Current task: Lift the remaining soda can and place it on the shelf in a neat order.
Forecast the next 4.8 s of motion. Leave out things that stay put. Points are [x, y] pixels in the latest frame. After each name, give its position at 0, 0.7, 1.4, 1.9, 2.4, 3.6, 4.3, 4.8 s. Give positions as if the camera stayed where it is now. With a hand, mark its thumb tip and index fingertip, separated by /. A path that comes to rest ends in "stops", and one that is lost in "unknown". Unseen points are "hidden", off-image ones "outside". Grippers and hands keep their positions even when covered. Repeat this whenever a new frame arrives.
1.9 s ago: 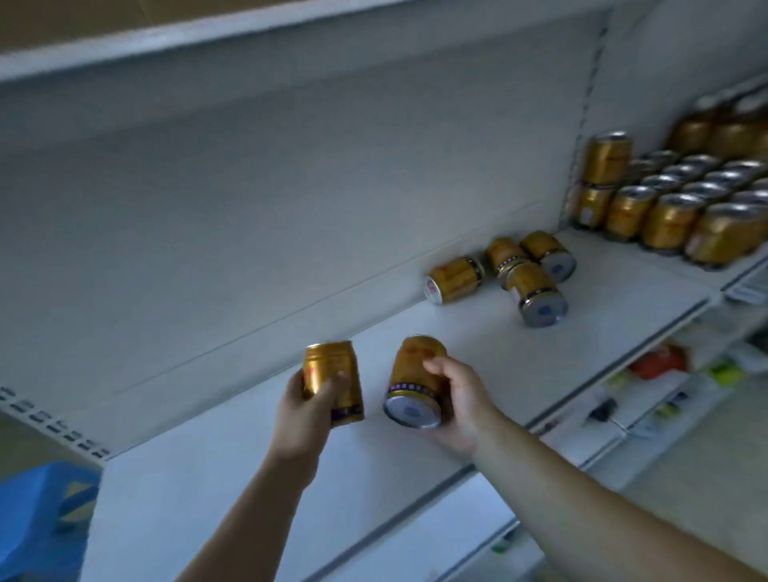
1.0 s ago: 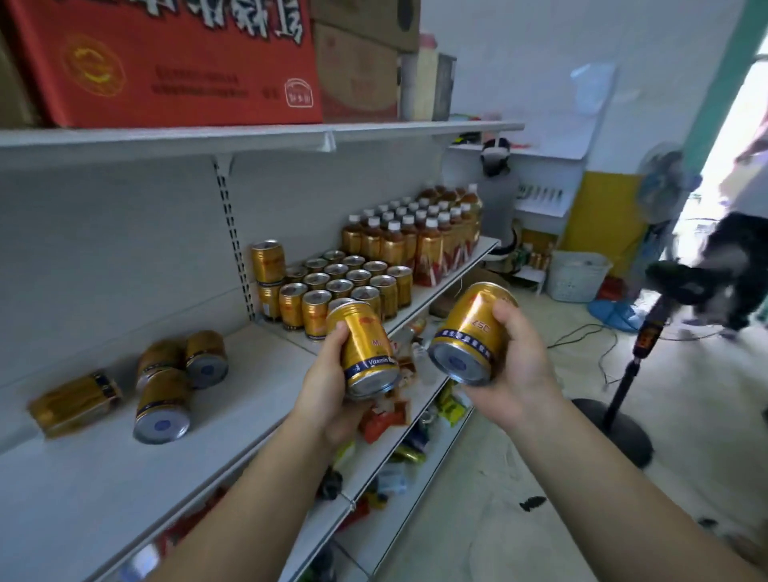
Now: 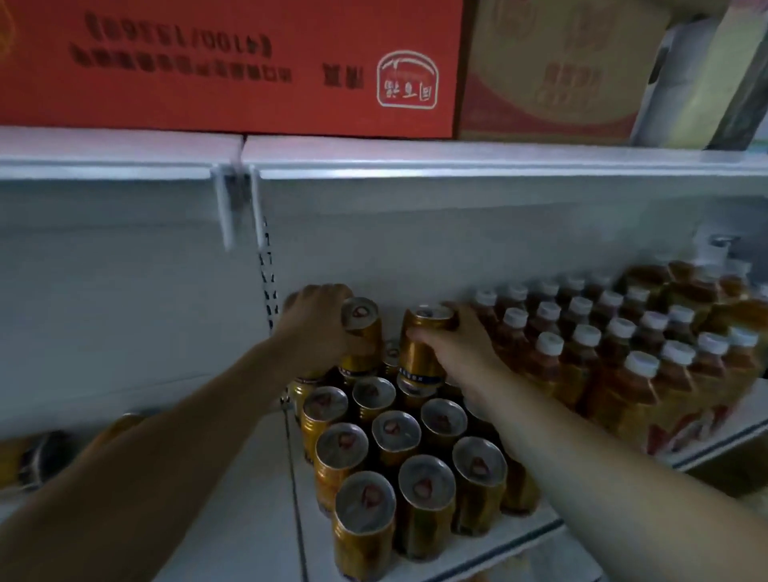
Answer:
gold drink can: [426, 342] [396, 321] stops
gold drink can: [33, 550] [33, 550] [69, 507] [9, 548] outside [349, 390] [325, 373] [325, 370]
gold drink can: [162, 464] [162, 464] [162, 464] [161, 459] [194, 503] [436, 325] [435, 320] [438, 319]
left hand: [372, 347]/[352, 314] [359, 350]/[340, 297] [128, 510]/[52, 476] [30, 575]/outside outside [370, 395]/[332, 349] [346, 397]/[305, 339] [98, 521]/[67, 464]
right hand: [403, 329]/[428, 310] [383, 345]/[392, 294] [253, 374]/[258, 321] [105, 466]/[151, 429] [195, 484]/[184, 494] [433, 333]/[439, 298] [398, 347]/[399, 290] [191, 369]/[195, 313]

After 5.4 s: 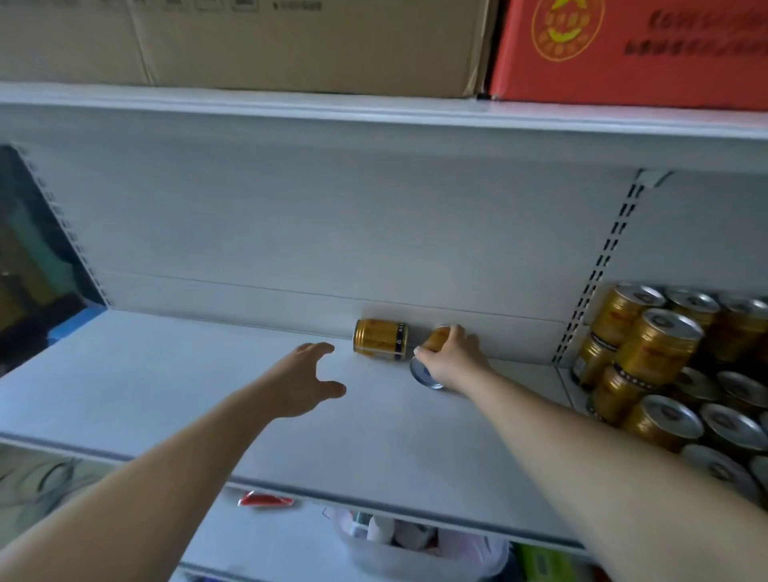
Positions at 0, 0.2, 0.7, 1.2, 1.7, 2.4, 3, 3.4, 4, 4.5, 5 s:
gold drink can: [382, 338] [382, 338] [387, 342] [454, 374] outside outside [716, 355] stops
gold drink can: [433, 355] [436, 358] [443, 361] [545, 433] outside outside outside [766, 362] [753, 361] outside outside
left hand: [343, 384]/[330, 341] [360, 361]/[355, 318] [380, 359]/[380, 323] [459, 357]/[463, 338] outside outside [750, 367]/[709, 304] [744, 351]/[700, 304] [648, 287]/[646, 307] [691, 400]/[653, 369] [693, 413]/[626, 367]
right hand: [415, 349]/[443, 335] [413, 337]/[451, 339] [423, 350]/[461, 338] [541, 386]/[564, 396] outside outside outside [767, 366]/outside outside/[733, 295] outside [758, 425]/[764, 387]

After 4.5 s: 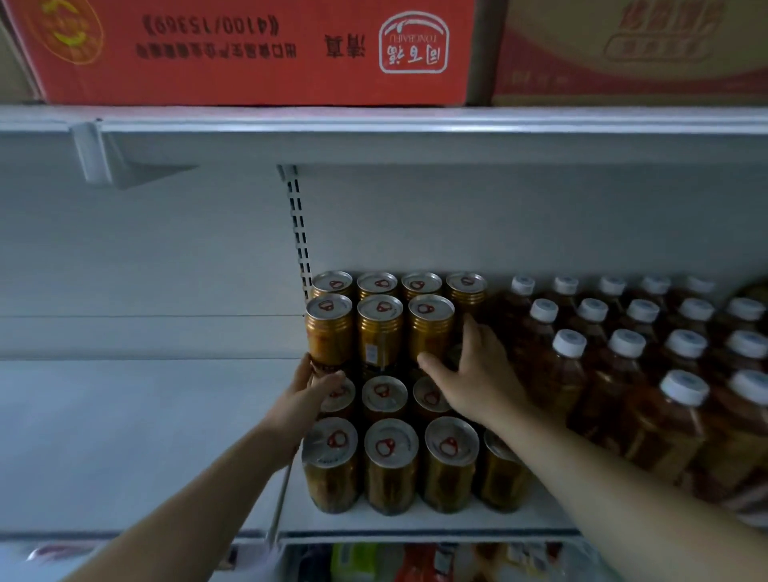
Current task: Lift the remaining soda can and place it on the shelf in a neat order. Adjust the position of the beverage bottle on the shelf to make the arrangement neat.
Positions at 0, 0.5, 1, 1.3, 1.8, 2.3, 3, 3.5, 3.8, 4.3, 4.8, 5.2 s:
left hand: [344, 376]/[335, 350] [350, 387]/[320, 351] [381, 474]/[348, 382] [373, 475]/[349, 381] [380, 434]/[359, 357] [567, 325]/[553, 297] [550, 280]/[531, 291] [593, 360]/[598, 313] [590, 354]/[565, 313] [594, 356]/[531, 322] [699, 455]/[629, 362] [700, 450]/[623, 365]
right hand: [420, 353]/[463, 312] [407, 389]/[450, 352] [410, 432]/[435, 376] [403, 424]/[435, 376] [421, 364]/[447, 319] [607, 293]/[629, 266] [661, 282]/[641, 279] [673, 340]/[636, 296] [657, 339]/[639, 299] [689, 332]/[645, 310] [702, 332]/[685, 354] [731, 353]/[680, 355]

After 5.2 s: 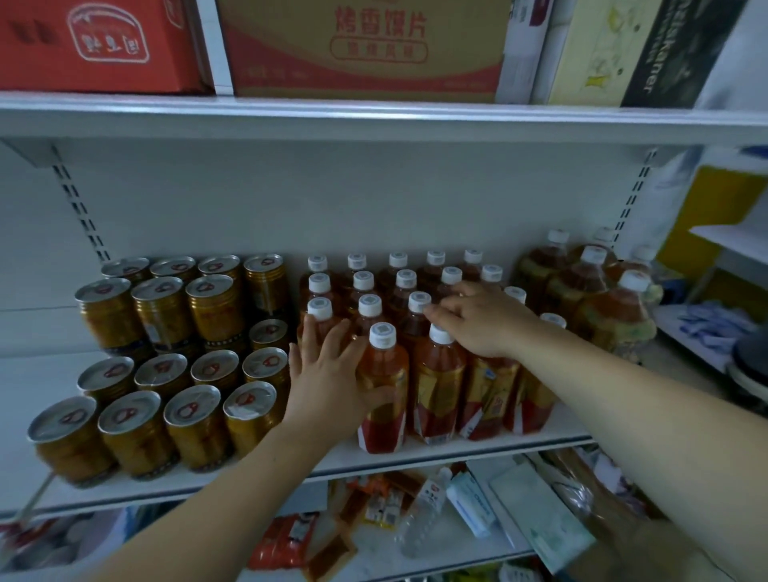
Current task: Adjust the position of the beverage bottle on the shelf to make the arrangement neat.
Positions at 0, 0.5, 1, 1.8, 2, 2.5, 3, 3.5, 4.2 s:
left hand: [398, 386]/[367, 324] [426, 370]/[378, 294] [480, 365]/[433, 300] [464, 366]/[421, 304] [482, 365]/[435, 295] [471, 364]/[425, 298] [598, 327]/[543, 266] [632, 352]/[604, 268] [615, 325]/[567, 272]
right hand: [425, 304]/[431, 314] [466, 300]/[463, 282] [526, 316]/[507, 275] [501, 332]/[509, 302] [506, 343]/[512, 288] [500, 334]/[507, 292] [597, 240]/[595, 219] [605, 282]/[610, 229] [613, 257]/[576, 245]

